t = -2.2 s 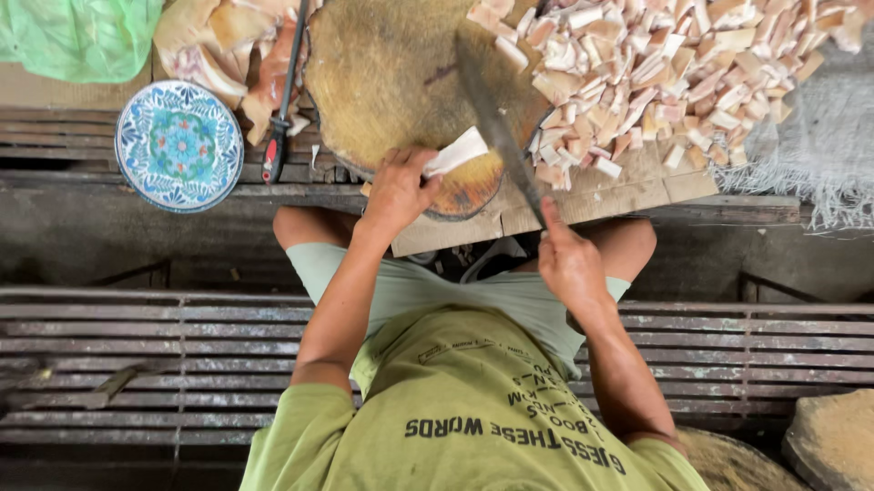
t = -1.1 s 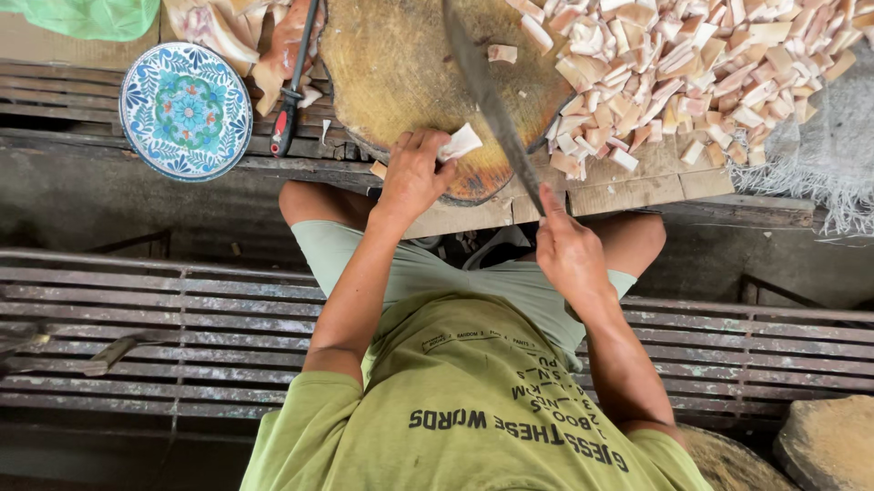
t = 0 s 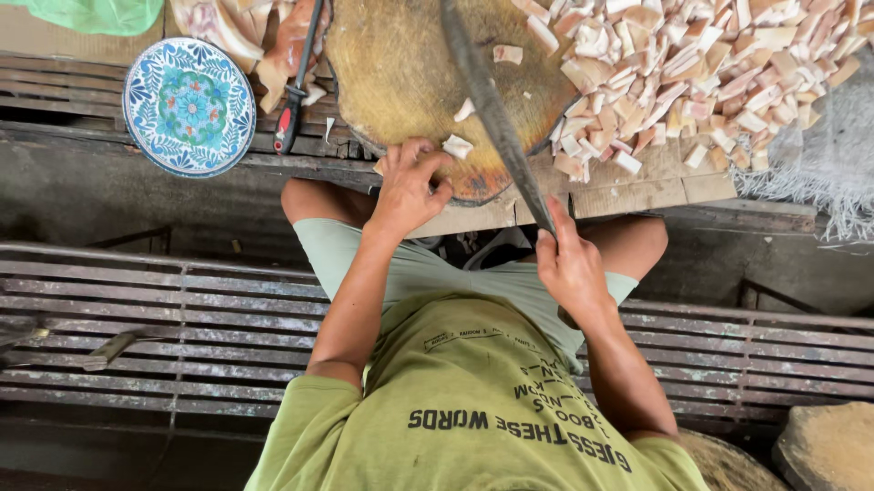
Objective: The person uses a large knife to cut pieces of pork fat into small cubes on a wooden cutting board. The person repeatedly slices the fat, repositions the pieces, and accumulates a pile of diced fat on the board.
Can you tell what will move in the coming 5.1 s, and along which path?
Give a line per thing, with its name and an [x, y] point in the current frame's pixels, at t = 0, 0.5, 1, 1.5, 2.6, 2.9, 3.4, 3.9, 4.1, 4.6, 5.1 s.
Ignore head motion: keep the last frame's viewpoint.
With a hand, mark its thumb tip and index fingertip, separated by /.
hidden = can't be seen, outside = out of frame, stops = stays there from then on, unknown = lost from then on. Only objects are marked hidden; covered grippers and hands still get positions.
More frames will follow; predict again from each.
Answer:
large knife: [505, 136] [566, 110] [481, 31] outside outside [576, 33] [525, 125] [622, 96] [675, 104] [515, 159] [518, 138]
pork fat slab with red patch: hidden hidden hidden outside outside [446, 41] [470, 99] [479, 91] [481, 88] [473, 100] [467, 112]
left hand: [444, 185]/[448, 166] [420, 145]/[418, 132] [357, 25]/outside outside outside [402, 25]/[409, 0] [445, 138]/[432, 124] [450, 143]/[430, 112] [451, 141]/[432, 109] [459, 194]/[451, 139] [454, 178]/[452, 161]
right hand: [545, 237]/[556, 199] [590, 209]/[608, 166] [490, 104]/[500, 75] outside [466, 44]/outside [564, 122]/[584, 72] [549, 212]/[557, 172] [609, 202]/[643, 163] [577, 206]/[599, 176] [552, 247]/[557, 211] [547, 229]/[554, 189]

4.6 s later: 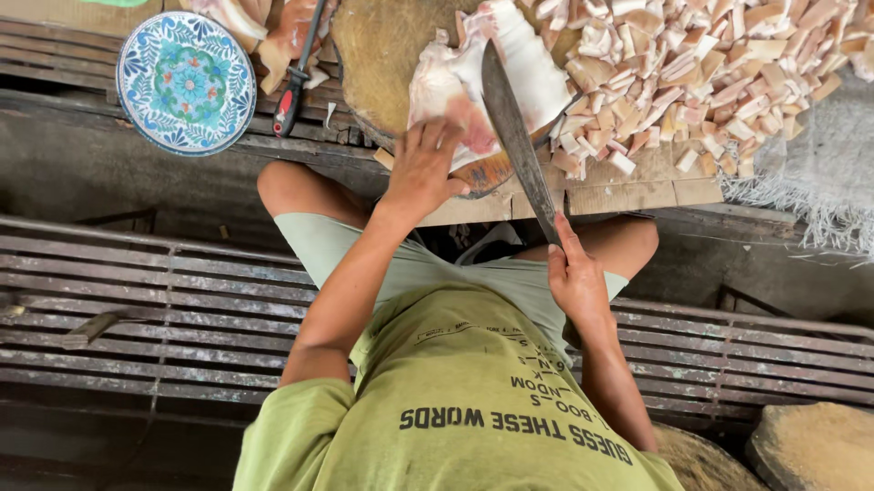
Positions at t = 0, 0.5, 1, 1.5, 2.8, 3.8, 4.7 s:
large knife: [520, 157] [525, 136] [527, 120] [496, 125] [562, 138] [596, 143] [646, 41]
pork fat slab with red patch: [478, 93] [472, 106] [451, 128] [436, 132] outside outside outside
white pork fat piece: hidden hidden hidden [519, 93] [519, 93] [543, 89] [524, 75]
left hand: [460, 191]/[456, 133] [456, 173]/[455, 156] [449, 193]/[451, 180] [436, 181]/[435, 169] outside [514, 70]/[479, 41] [535, 74]/[480, 3]
right hand: [554, 249]/[561, 213] [550, 231]/[561, 191] [562, 221]/[571, 180] [537, 230]/[541, 187] [559, 233]/[578, 192] [584, 237]/[604, 200] [660, 143]/[672, 101]

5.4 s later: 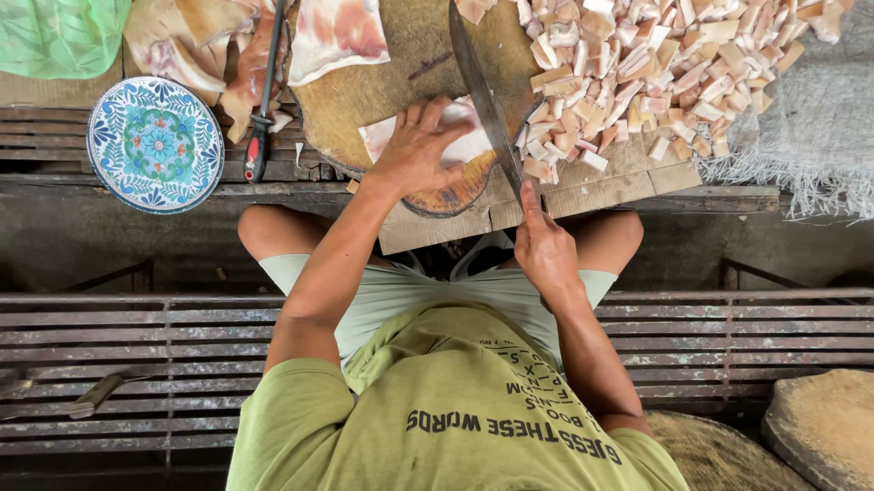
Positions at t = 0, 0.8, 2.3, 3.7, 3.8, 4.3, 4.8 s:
large knife: [492, 123] [508, 111] [571, 117] [503, 127] [444, 147] [437, 146] [629, 130]
white pork fat piece: [430, 134] [425, 134] [442, 140] [415, 157] stops
left hand: [456, 172]/[467, 127] [455, 172]/[462, 120] [447, 187]/[430, 130] [385, 196]/[390, 174] [387, 194]/[391, 175] [395, 187]/[395, 174] [397, 183]/[399, 174]
right hand: [527, 224]/[529, 181] [541, 212]/[542, 167] [573, 216]/[594, 187] [513, 235]/[517, 208] [500, 247]/[498, 205] [491, 243]/[487, 204] [560, 243]/[603, 227]

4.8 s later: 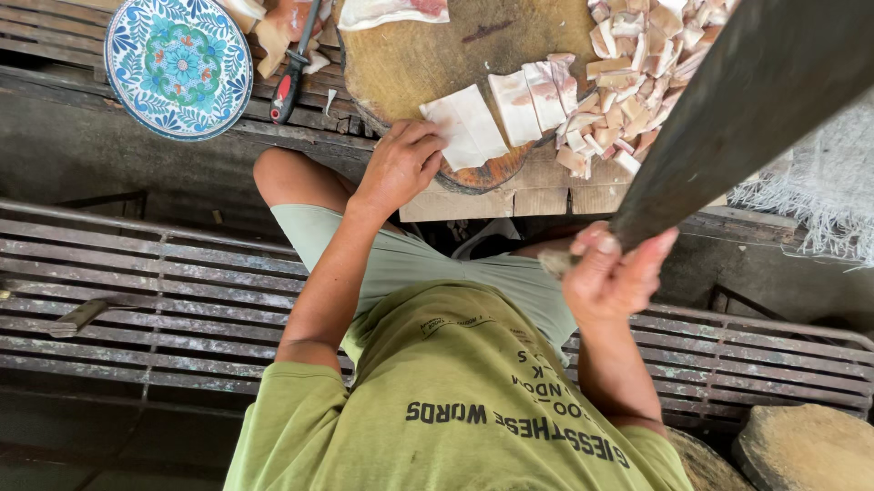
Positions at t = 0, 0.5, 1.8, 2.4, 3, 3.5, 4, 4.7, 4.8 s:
large knife: [710, 136] [524, 138] [591, 125] [550, 124] [557, 115] [566, 110] [558, 110] [579, 127] [583, 123]
pork fat slab with red patch: [393, 11] [393, 11] [393, 11] [393, 11] outside outside [437, 22] [475, 105] [475, 105]
white pork fat piece: [462, 128] [477, 145] [453, 117] [471, 116] [483, 13] stops
bunch of pork fat strips: [534, 101] [534, 101] [520, 11] outside stops
left hand: [437, 155]/[440, 146] [463, 160]/[470, 124] [481, 58]/[492, 0] [464, 137]/[452, 109] [389, 1]/outside outside unknown
right hand: [606, 241]/[664, 232] [547, 237]/[557, 201] [577, 221]/[600, 182] [544, 209]/[562, 165] [541, 197]/[554, 164] [543, 193]/[542, 180] [542, 190]/[545, 169] [559, 210]/[559, 193] [561, 210]/[562, 192]

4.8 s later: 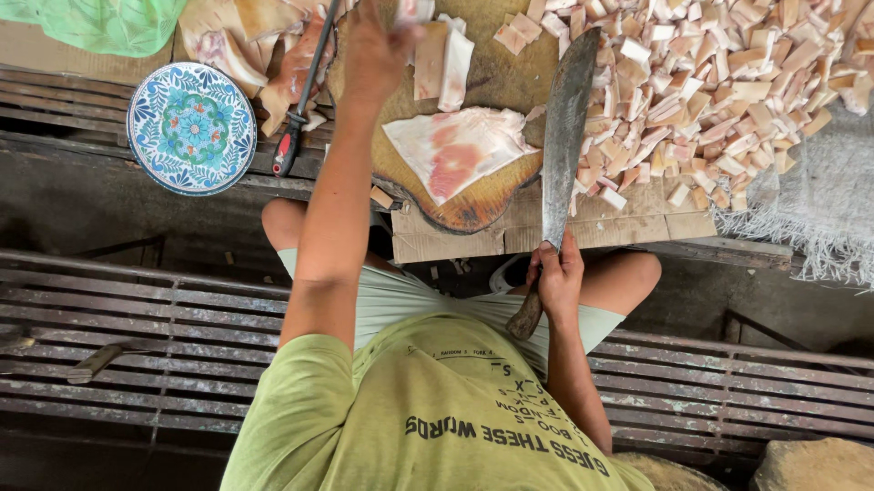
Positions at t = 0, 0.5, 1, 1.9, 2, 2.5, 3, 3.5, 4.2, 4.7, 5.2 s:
large knife: [560, 164] [554, 166] [506, 166] [514, 180] [517, 186] [543, 169] [566, 176] [585, 186] [501, 169] [493, 154] [486, 160]
pork fat slab with red patch: [459, 150] [465, 160] [443, 175] [431, 176] [434, 184] [441, 174] [430, 175] [430, 175] [428, 176] stops
small pork fat offcut: hidden hidden hidden hidden hidden [510, 153] [510, 153] [483, 57] hidden hidden hidden
left hand: [415, 40]/[389, 18] [469, 193]/[465, 123] [455, 200]/[429, 133] [408, 186]/[365, 155] [409, 188]/[367, 158] [421, 182]/[384, 148] [492, 175]/[466, 133] [499, 70]/[472, 46] [424, 191]/[371, 164] [427, 190]/[372, 164] [428, 191]/[379, 163]
right hand: [543, 245]/[544, 228] [555, 255]/[574, 215] [536, 265]/[541, 227] [547, 277]/[549, 237] [549, 273]/[555, 235] [554, 277]/[568, 243] [568, 272]/[586, 236] [577, 279]/[597, 241] [528, 262]/[536, 225] [540, 252]/[542, 216] [533, 258]/[529, 220]

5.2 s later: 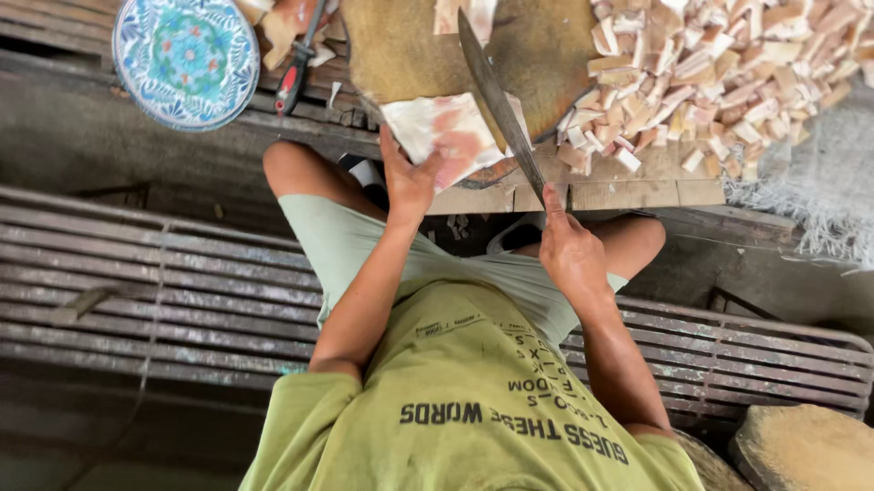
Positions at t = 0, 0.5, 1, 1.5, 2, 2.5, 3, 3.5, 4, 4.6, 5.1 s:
large knife: [508, 125] [509, 131] [535, 125] [478, 120] [488, 124] [464, 67] [521, 113] [477, 114] [496, 122] [475, 75] [535, 154]
pork fat slab with red patch: [442, 135] [430, 141] [452, 116] [451, 130] [461, 133] [472, 125] [467, 121] [461, 119] [476, 125] [490, 125] [439, 9]
left hand: [441, 157]/[389, 123] [430, 156]/[384, 137] [454, 136]/[417, 103] [449, 153]/[427, 117] [451, 158]/[433, 121] [465, 156]/[467, 135] [468, 144]/[440, 118] [470, 164]/[439, 128] [458, 140]/[415, 90] [489, 120]/[475, 100] [469, 62]/[445, 1]
right hand: [549, 234]/[550, 193] [536, 246]/[546, 206] [547, 226]/[559, 186] [522, 223]/[522, 178] [534, 230]/[539, 188] [512, 192]/[514, 146] [538, 210]/[547, 168] [518, 218]/[521, 173] [536, 230]/[536, 181] [516, 189]/[521, 139] [547, 242]/[564, 203]

